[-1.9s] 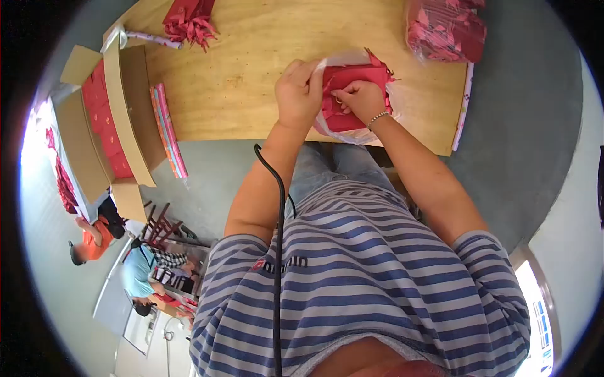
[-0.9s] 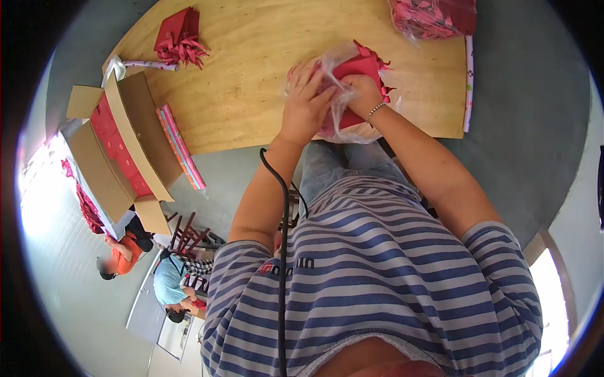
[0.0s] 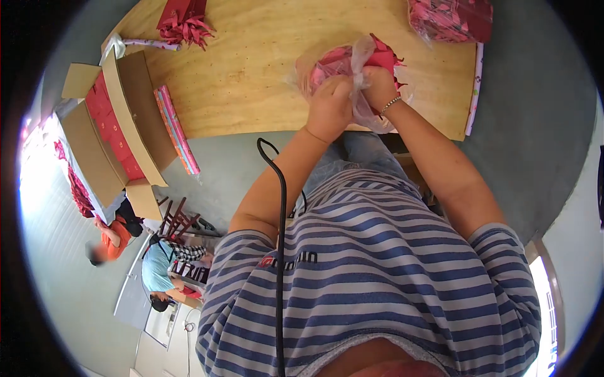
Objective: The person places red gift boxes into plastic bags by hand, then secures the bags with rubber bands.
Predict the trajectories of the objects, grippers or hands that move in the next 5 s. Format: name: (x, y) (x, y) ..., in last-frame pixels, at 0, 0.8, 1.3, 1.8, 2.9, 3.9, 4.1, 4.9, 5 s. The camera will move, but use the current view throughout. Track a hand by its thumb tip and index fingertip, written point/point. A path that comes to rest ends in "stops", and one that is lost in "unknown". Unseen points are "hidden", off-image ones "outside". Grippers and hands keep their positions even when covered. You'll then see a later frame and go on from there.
clear plastic bag of red gift boxes: (349, 79) (347, 78) (352, 76) (352, 76) (360, 77) (363, 80) (355, 78) (352, 78) (349, 79)
left hand: (346, 96)/(352, 86) (348, 86)/(344, 67) (350, 84)/(353, 67) (344, 78)/(346, 69) (351, 78)/(354, 68) stops
right hand: (352, 83)/(354, 81) (351, 79)/(349, 81) (355, 81)/(355, 73) (381, 46)/(380, 34) (412, 51)/(409, 47) (399, 107)/(398, 119) (382, 111)/(383, 120) (390, 54)/(391, 53) (378, 56)/(380, 54)

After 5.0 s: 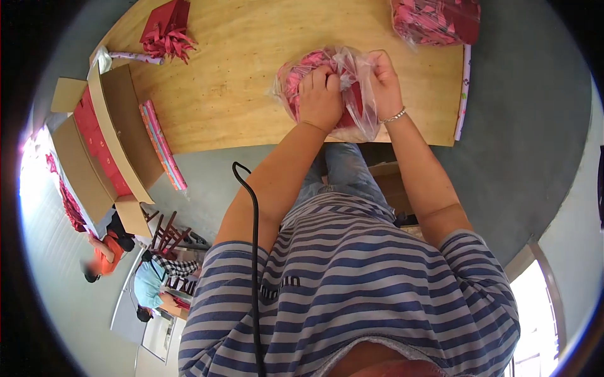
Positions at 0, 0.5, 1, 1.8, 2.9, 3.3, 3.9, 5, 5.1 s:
left hand: (335, 88)/(335, 80) (335, 90)/(336, 78) (326, 84)/(326, 73) (339, 89)/(330, 56) (339, 80)/(339, 70) (337, 80)/(338, 73) (350, 96)/(346, 71) (348, 101)/(346, 84) (346, 96)/(343, 83)
right hand: (359, 64)/(361, 62) (342, 74)/(341, 61) (333, 71)/(335, 59) (336, 82)/(339, 83) (353, 107)/(353, 88) (350, 90)/(347, 78) (346, 95)/(338, 87) (360, 72)/(361, 66) (355, 69)/(358, 64)

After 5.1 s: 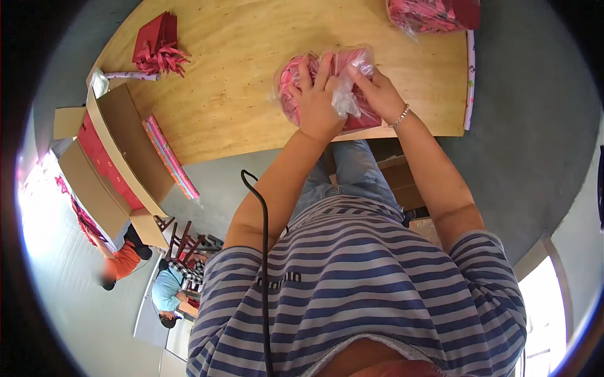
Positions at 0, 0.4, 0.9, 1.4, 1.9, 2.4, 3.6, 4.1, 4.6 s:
clear plastic bag of red gift boxes: (330, 88) (326, 89) (327, 92) (320, 96) (317, 95) (311, 94) (325, 86) stops
left hand: (345, 99)/(340, 86) (346, 95)/(339, 89) (337, 93)/(333, 88) (344, 101)/(328, 99) (343, 103)/(324, 77) (347, 91)/(346, 65) (354, 91)/(352, 72) (357, 93)/(351, 55) (357, 85)/(333, 44)
right hand: (351, 70)/(355, 62) (357, 71)/(374, 51) (369, 84)/(378, 58) (357, 89)/(330, 60) (344, 88)/(328, 76) (343, 108)/(327, 100) (369, 88)/(356, 74) (371, 86)/(350, 58) (358, 86)/(352, 75)

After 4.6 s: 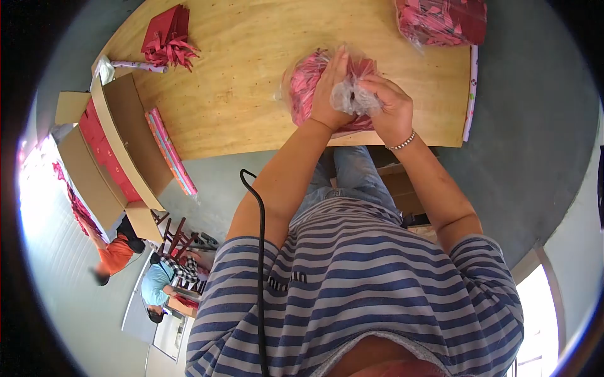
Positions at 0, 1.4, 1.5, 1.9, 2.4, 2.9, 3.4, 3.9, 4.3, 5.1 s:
clear plastic bag of red gift boxes: (334, 90) (334, 80) (334, 75) (314, 58) (305, 62) (292, 65) (287, 126) (283, 129) (275, 132) (288, 130)
left hand: (365, 92)/(346, 51) (337, 65)/(348, 58) (325, 57)/(331, 48) (268, 21)/(271, 25) (253, 55)/(258, 55) (248, 65)/(254, 60) (255, 131)/(258, 120) (255, 132)/(255, 123) (254, 131)/(255, 128) (253, 129)/(255, 122)
right hand: (367, 93)/(363, 82) (362, 133)/(360, 124) (348, 124)/(345, 115) (348, 82)/(350, 77) (331, 58)/(357, 41) (294, 22)/(296, 25) (283, 103)/(285, 92) (254, 112)/(255, 103) (232, 122)/(235, 117) (287, 94)/(293, 92)

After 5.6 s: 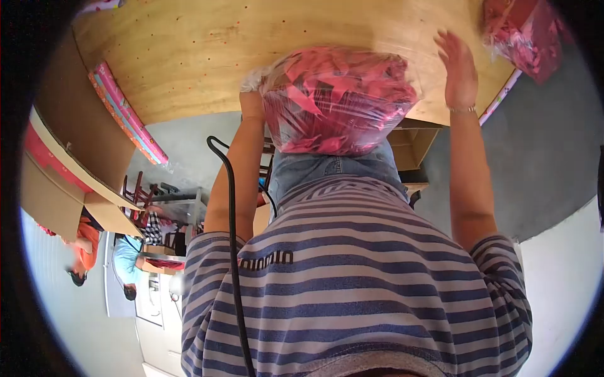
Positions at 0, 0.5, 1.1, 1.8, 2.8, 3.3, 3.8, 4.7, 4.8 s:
clear plastic bag of red gift boxes: (336, 100) (324, 91) (324, 91) (341, 91) (268, 39) (289, 53) (239, 73) (258, 66) (263, 71)
left hand: (263, 82)/(267, 73) (270, 81)/(267, 76) (244, 80)/(251, 71) (239, 99)/(262, 95) (331, 8)/outside (373, 54)/(366, 29) (374, 55)/(369, 21) (387, 116)/(394, 77) (406, 135)/(416, 102)
right hand: (450, 49)/(436, 35) (388, 56)/(359, 59) (387, 59)/(374, 63) (400, 56)/(383, 53) (298, 63)/outside (320, 75)/(305, 25) (260, 76)/outside outside outside

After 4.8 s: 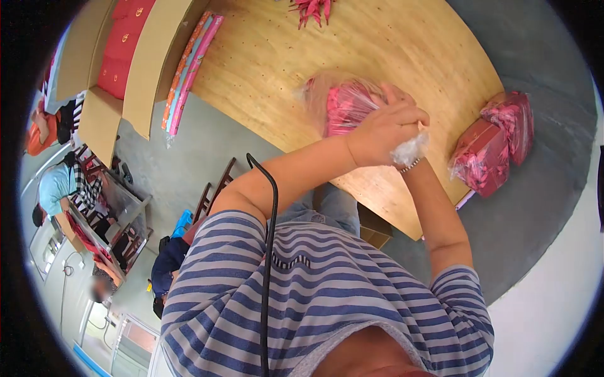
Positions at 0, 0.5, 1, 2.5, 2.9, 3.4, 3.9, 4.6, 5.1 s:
clear plastic bag of red gift boxes: (353, 109) (360, 111) (364, 112) (397, 123) (401, 115) (398, 116) (395, 116) (390, 114) (394, 117)
left hand: (411, 150)/(421, 132) (415, 146)/(419, 134) (404, 138)/(415, 113) (395, 135)/(410, 95) (399, 143)/(414, 104) (396, 126)/(402, 105) (403, 119)/(414, 100) (400, 122)/(407, 104) (406, 123)/(413, 111)
right hand: (417, 103)/(402, 84) (407, 109)/(384, 93) (399, 112)/(397, 95) (391, 104)/(397, 100) (401, 102)/(403, 93) (399, 105)/(405, 94) (393, 106)/(401, 96) (387, 156)/(404, 150) (393, 150)/(403, 156)

